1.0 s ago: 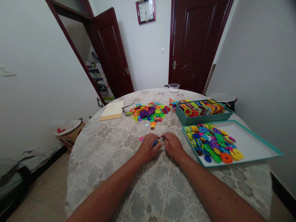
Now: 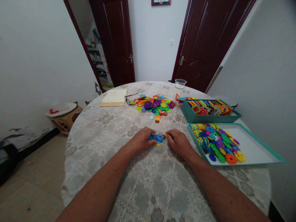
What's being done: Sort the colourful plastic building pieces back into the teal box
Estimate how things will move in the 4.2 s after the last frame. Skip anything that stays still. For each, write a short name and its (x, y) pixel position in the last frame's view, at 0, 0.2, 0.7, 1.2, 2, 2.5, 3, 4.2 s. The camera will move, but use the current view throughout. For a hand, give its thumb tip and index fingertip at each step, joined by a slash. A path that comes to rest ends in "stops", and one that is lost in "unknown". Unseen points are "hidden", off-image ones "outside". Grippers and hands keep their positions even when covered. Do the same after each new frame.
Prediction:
bunch of blue round plastic pieces: (157, 138) (157, 138) (156, 138) (157, 139) (161, 136) (164, 135) (213, 127) hidden
small black plastic disc: hidden hidden hidden hidden hidden hidden (159, 136) (165, 140)
left hand: (155, 142)/(156, 134) (154, 142)/(156, 134) (154, 142)/(156, 138) (153, 144)/(155, 138) (159, 136)/(160, 127) (162, 137)/(161, 132) (158, 150)/(161, 135) (158, 144)/(158, 141)
right hand: (168, 135)/(165, 135) (164, 136)/(161, 134) (162, 139)/(159, 133) (161, 142)/(160, 140) (160, 140)/(158, 134) (163, 138)/(161, 134) (214, 128)/(213, 125) (165, 141)/(164, 141)

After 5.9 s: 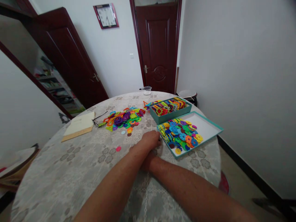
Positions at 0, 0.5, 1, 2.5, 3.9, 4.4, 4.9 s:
small brown plastic disc: (160, 139) (160, 139) (148, 141) (129, 145) hidden hidden hidden
left hand: (159, 143)/(158, 139) (146, 139)/(148, 138) (147, 143)/(148, 138) (133, 145)/(131, 145) (126, 145)/(127, 146) stops

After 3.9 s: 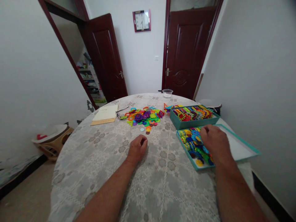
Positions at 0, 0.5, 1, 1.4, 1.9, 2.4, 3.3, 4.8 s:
pile of colourful plastic building pieces: (144, 116) (144, 116) (144, 116) (144, 116) (144, 116) (146, 118) (146, 129) (141, 139)
left hand: (146, 141)/(146, 142) (145, 138)/(144, 139) (144, 139)/(144, 140) (143, 136)/(144, 135) (145, 107)/(144, 104) (155, 109)/(152, 107) (155, 127)/(152, 125) (124, 121)/(123, 121)
right hand: (204, 128)/(202, 131) (160, 144)/(160, 144) (153, 154)/(153, 154) (152, 153)/(150, 152) (152, 153)/(149, 152) (153, 154)/(149, 152) (153, 149)/(149, 150) (151, 148)/(149, 150)

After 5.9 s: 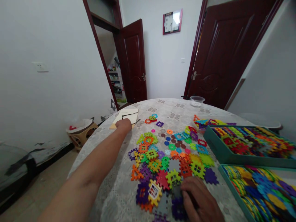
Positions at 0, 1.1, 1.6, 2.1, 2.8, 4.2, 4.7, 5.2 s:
pile of colourful plastic building pieces: (166, 162) hidden (170, 185) (173, 187) (172, 176) (168, 181) (168, 169) (169, 169)
right hand: (186, 191)/(183, 192) (189, 190)/(184, 193) (197, 191)/(192, 192) (198, 187)/(194, 190) (200, 191)/(196, 193) outside/(178, 201) (180, 202)/(179, 181) (180, 201)/(179, 179)

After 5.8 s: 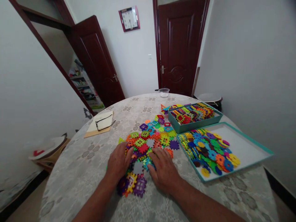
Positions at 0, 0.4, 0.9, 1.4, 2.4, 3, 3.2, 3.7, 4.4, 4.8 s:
pile of colourful plastic building pieces: (144, 148) (149, 145) (150, 140) (147, 146) hidden (141, 150) (142, 154) (136, 158) (134, 155) (137, 155)
left hand: (132, 148)/(130, 143) (156, 122)/(153, 116) (167, 121)/(163, 117) (158, 135)/(161, 131) unknown
right hand: (150, 165)/(148, 154) (149, 166)/(147, 155) (148, 167)/(148, 156) (150, 165)/(148, 157) (152, 163)/(150, 165) (156, 168)/(152, 170) (160, 162)/(155, 162) (162, 153)/(163, 144) (154, 166)/(154, 152) (164, 148)/(160, 147)

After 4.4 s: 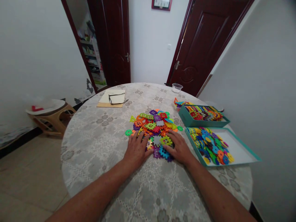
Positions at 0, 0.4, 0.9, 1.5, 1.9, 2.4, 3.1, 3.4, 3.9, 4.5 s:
pile of colourful plastic building pieces: (153, 131) (157, 132) (160, 131) stops
stack of square plastic building pieces: hidden hidden (173, 149) (169, 145) (168, 146) (168, 151) (169, 154) (171, 154) (170, 150) (169, 148)
left hand: (152, 149)/(149, 136) (165, 159)/(158, 135) (161, 144)/(161, 134) (165, 149)/(166, 141) (166, 153)/(167, 151) (165, 156)/(167, 155) (164, 155)/(167, 154) (167, 157)/(168, 156) (166, 155)/(166, 151) (166, 152)/(168, 149)
right hand: (164, 145)/(165, 135) (178, 133)/(172, 132) (179, 136)/(174, 130) (177, 151)/(178, 149) (174, 146)/(173, 145) (175, 147)/(177, 149) (178, 154)/(171, 155) (176, 145)/(172, 139) (177, 145)/(179, 153) (173, 154)/(170, 151)

